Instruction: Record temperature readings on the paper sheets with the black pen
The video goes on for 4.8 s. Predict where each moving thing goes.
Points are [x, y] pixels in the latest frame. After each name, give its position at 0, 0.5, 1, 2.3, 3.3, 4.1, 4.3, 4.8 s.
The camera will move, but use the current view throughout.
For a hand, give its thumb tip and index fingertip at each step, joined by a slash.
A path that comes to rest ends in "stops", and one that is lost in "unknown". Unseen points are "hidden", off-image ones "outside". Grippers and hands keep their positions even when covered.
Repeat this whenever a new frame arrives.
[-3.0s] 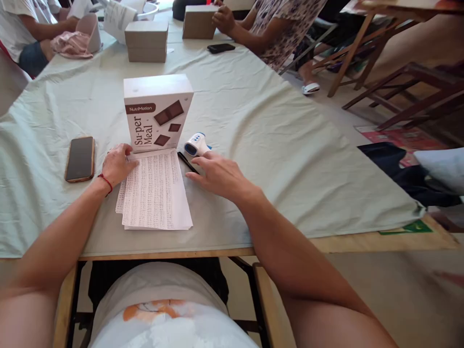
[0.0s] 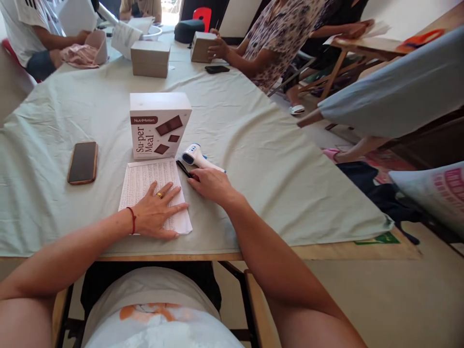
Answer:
black pen: [183, 168] [183, 168] [183, 168] [219, 161] [183, 177] [199, 173] [203, 184] [211, 187]
left hand: [176, 236]/[186, 206] [181, 237]/[193, 215] [138, 218]/[131, 189] [176, 229]/[183, 221] [181, 233]/[182, 214] stops
right hand: [189, 179]/[189, 180] [180, 179]/[178, 174] [176, 197]/[174, 186] [202, 164]/[208, 167] [176, 179]/[170, 177] [191, 173]/[187, 152] [187, 172]/[184, 168] [192, 175]/[182, 176]

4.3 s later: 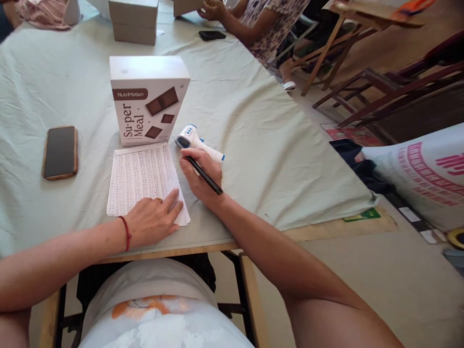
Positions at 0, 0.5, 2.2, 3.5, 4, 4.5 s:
black pen: [200, 171] [208, 174] [158, 175] [182, 168] [182, 168] hidden
white and blue infrared thermometer: [198, 144] [198, 144] [198, 144] [197, 138] [200, 147] [170, 167]
white Super Meal box: [148, 102] [148, 102] [146, 102] hidden hidden [157, 112]
left hand: [175, 224]/[177, 204] [176, 225]/[178, 204] [139, 137]/[123, 110] unknown
right hand: [182, 159]/[178, 154] [188, 162]/[176, 164] [164, 211]/[161, 172] [189, 146]/[194, 146] [183, 154]/[177, 150] [164, 174]/[165, 174]

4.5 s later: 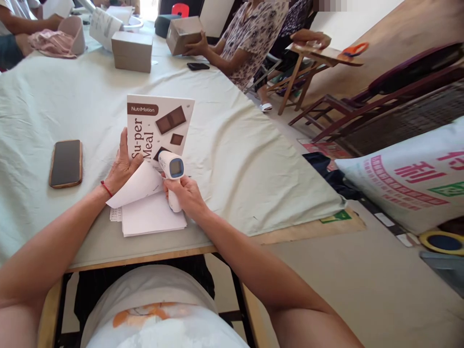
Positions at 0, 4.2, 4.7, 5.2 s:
white and blue infrared thermometer: [171, 175] [208, 159] stops
white Super Meal box: [159, 130] [152, 121] [146, 119] [141, 122]
left hand: [144, 157]/[129, 129] [140, 150]/[128, 123] [137, 147]/[127, 125] [129, 149]/[109, 130]
right hand: [165, 181]/[165, 182] [179, 195]/[174, 196] stops

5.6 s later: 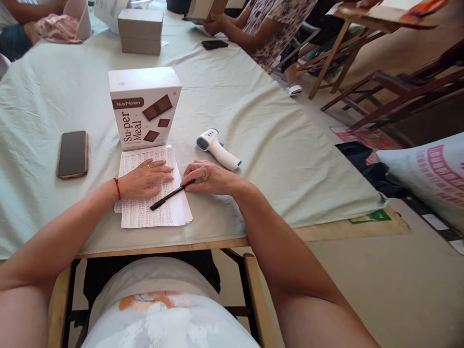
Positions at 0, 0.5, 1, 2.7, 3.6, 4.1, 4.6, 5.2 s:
black pen: [170, 195] [184, 196] [215, 172] [189, 179] [189, 179] [189, 179] [189, 179] [191, 188]
left hand: [158, 187]/[173, 182] [167, 213]/[177, 180] [168, 214]/[177, 180] [170, 213]/[175, 168] [171, 212]/[176, 167] [171, 212]/[176, 168] stops
right hand: [184, 188]/[179, 189] [192, 182]/[187, 184] [186, 168]/[187, 166] unknown

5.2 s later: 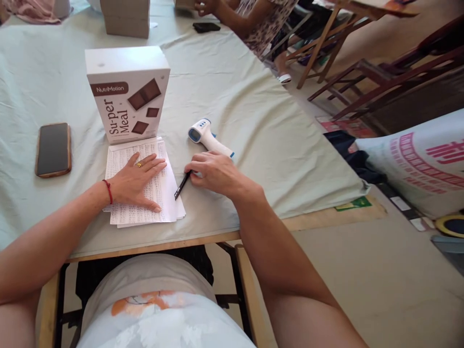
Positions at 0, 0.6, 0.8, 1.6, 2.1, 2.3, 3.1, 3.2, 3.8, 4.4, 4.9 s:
black pen: [183, 182] [215, 167] [201, 171] [199, 167] [198, 168] [198, 168] [200, 167] [199, 168] [200, 167] [203, 166] [207, 171]
right hand: [194, 172]/[185, 173] [193, 165]/[194, 164] [174, 172]/[175, 169] [172, 172]/[175, 176] [172, 174]/[175, 177] [172, 174]/[175, 177] [174, 172]/[178, 176] [174, 172]/[178, 176] [175, 172]/[179, 176] [177, 171]/[181, 175] [180, 167]/[182, 170]

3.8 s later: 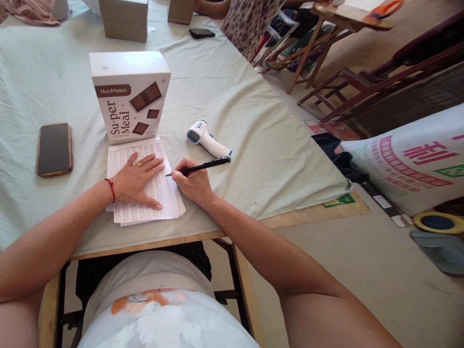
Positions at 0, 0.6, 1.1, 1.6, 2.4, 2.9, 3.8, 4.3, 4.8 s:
black pen: [199, 167] [202, 165] [206, 170] [169, 167] [166, 160] stops
white and blue infrared thermometer: [207, 140] [207, 140] [207, 140] [207, 140] [198, 135] [195, 111] [153, 147] stops
right hand: [175, 173]/[178, 176] [176, 171]/[181, 175] [179, 168]/[181, 170] [183, 163]/[174, 162] [191, 144]/[202, 138] [181, 129]/[186, 120] [140, 150]/[148, 155] stops

